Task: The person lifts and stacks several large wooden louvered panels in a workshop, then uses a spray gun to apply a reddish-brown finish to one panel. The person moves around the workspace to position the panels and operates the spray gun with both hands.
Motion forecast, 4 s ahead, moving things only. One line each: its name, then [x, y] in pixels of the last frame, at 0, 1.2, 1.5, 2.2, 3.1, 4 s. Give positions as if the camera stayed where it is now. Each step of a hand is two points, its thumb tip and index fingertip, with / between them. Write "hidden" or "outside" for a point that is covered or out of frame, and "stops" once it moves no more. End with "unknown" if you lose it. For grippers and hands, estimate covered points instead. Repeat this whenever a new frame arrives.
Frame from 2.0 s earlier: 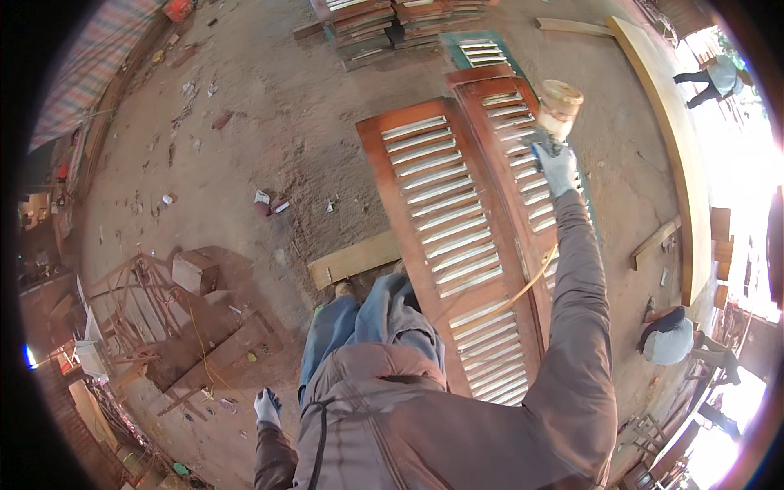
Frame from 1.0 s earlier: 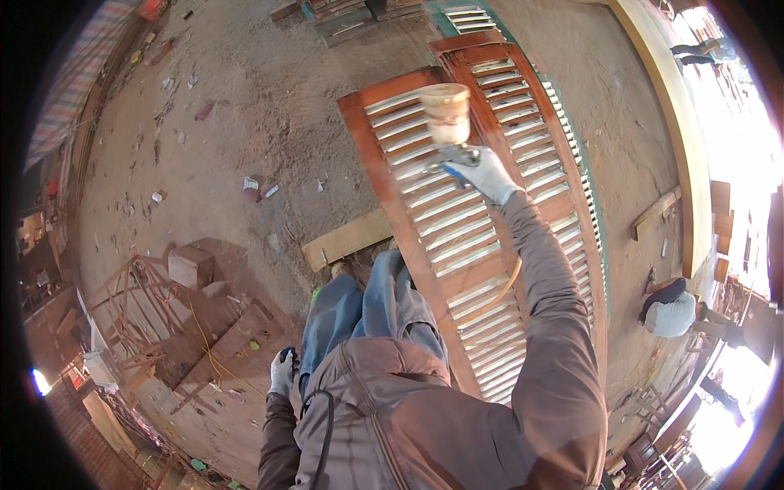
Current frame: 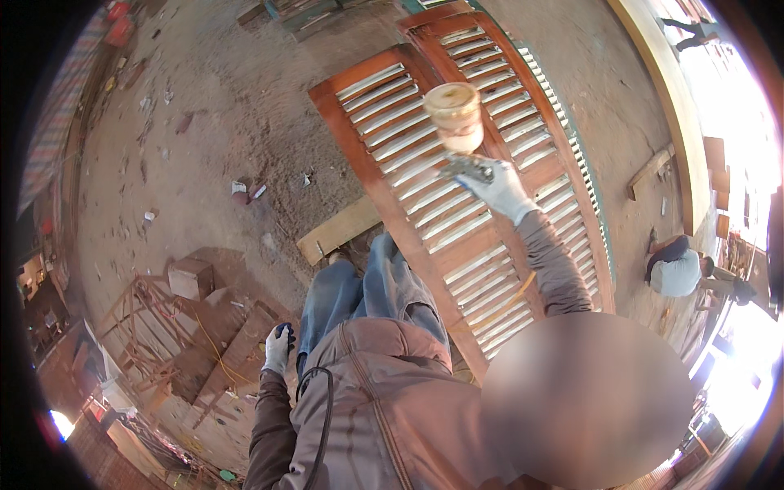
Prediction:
spray gun with paint cup: [461, 140] [478, 199] [514, 193] [561, 198] [626, 209] [581, 266]
left hand: [286, 328]/[289, 326] [289, 330]/[293, 327] [294, 345]/[297, 343] [323, 360]/[324, 357] [332, 363]/[334, 359] [340, 384]/[340, 380]
right hand: [459, 179]/[462, 167] [477, 238]/[477, 223] [507, 225]/[511, 215] [551, 234]/[554, 220] [604, 228]/[611, 222] [566, 290]/[570, 279]

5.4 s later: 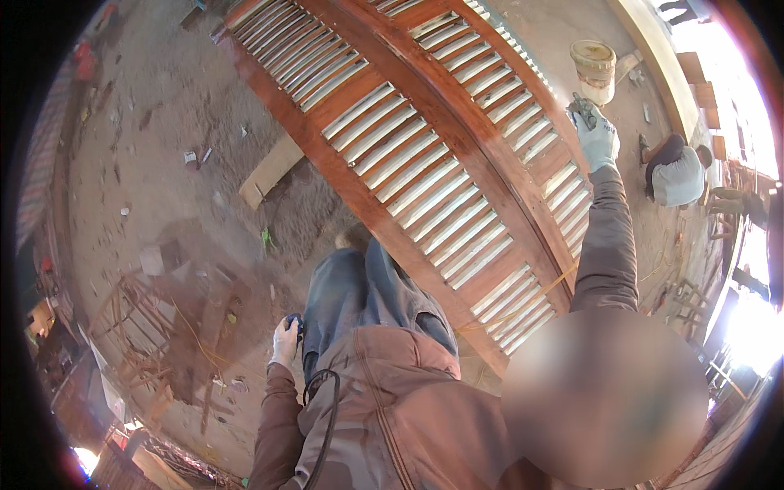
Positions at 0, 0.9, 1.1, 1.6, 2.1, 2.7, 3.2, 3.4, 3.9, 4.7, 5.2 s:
spray gun with paint cup: [594, 87] [545, 143] [605, 121] [488, 206] [599, 163] [534, 254] [617, 205] [646, 191] [529, 324] [575, 402] [608, 269]
left hand: [295, 317]/[298, 314] [298, 351]/[301, 347] [311, 364]/[312, 361] [325, 359]/[327, 354] [337, 370]/[338, 366] [338, 367]/[338, 362] [337, 368]/[338, 363] [343, 367]/[344, 361] [333, 356]/[333, 352] [325, 346]/[325, 342] [399, 428]/[401, 428]
right hand: [572, 115]/[580, 111] [535, 177]/[541, 168] [579, 146]/[586, 141] [493, 250]/[491, 234] [583, 195]/[586, 185] [534, 293]/[533, 274] [602, 234]/[603, 224] [623, 213]/[628, 205] [524, 360]/[524, 343] [545, 422]/[555, 407] [589, 294]/[592, 278]

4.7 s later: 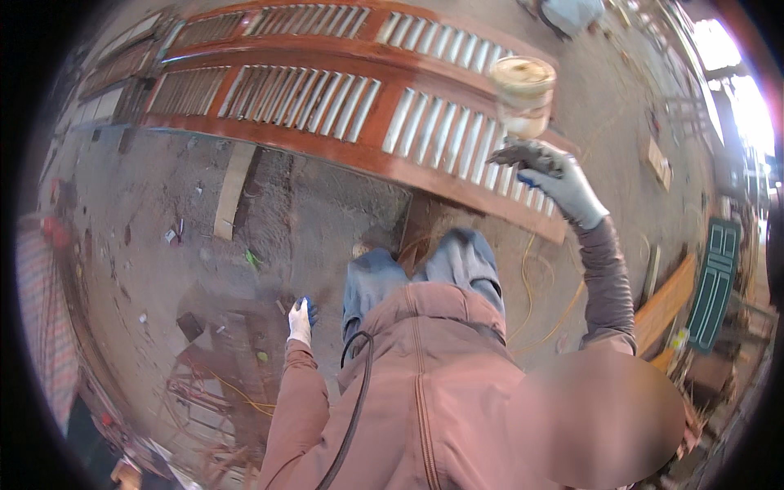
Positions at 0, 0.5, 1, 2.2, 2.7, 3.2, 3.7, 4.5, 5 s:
spray gun with paint cup: [523, 118] [455, 29] [472, 13] [506, 41] [497, 86] [536, 34] [516, 140] [573, 87] [571, 118]
left hand: [306, 298]/[307, 297] [430, 359]/[436, 360] [480, 363]/[478, 362] [464, 354]/[463, 351] [463, 355]/[461, 351] [467, 348]/[467, 345] [452, 344]/[452, 341] [448, 342]/[446, 339] [418, 368]/[417, 364]
right hand: [522, 174]/[515, 148] [462, 58]/[457, 49] [482, 43]/[476, 34] [514, 72]/[506, 63] [519, 113]/[508, 104] [544, 62]/[538, 54] [541, 164]/[529, 155] [580, 119]/[574, 106] [578, 150]/[573, 139]

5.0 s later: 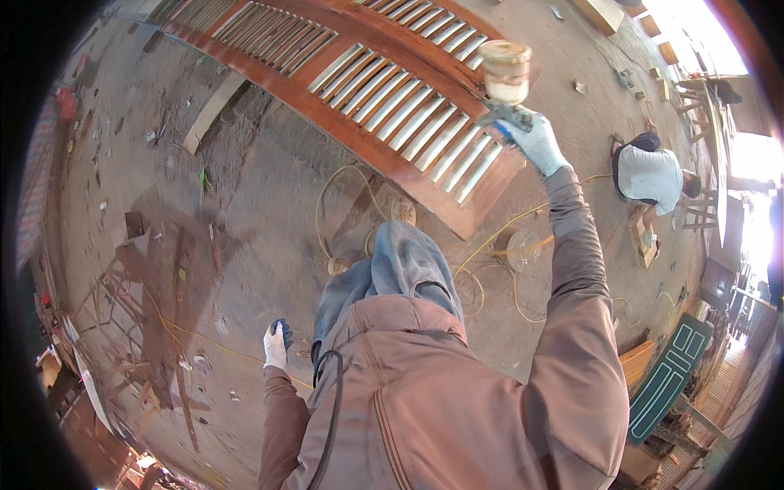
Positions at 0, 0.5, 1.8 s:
spray gun with paint cup: [505, 88] [466, 164] [565, 169]
left hand: [281, 322]/[284, 318] [283, 330]/[286, 327] [319, 318]/[319, 315]
right hand: [504, 125]/[504, 115] [478, 203]/[473, 186] [557, 211]/[560, 196]

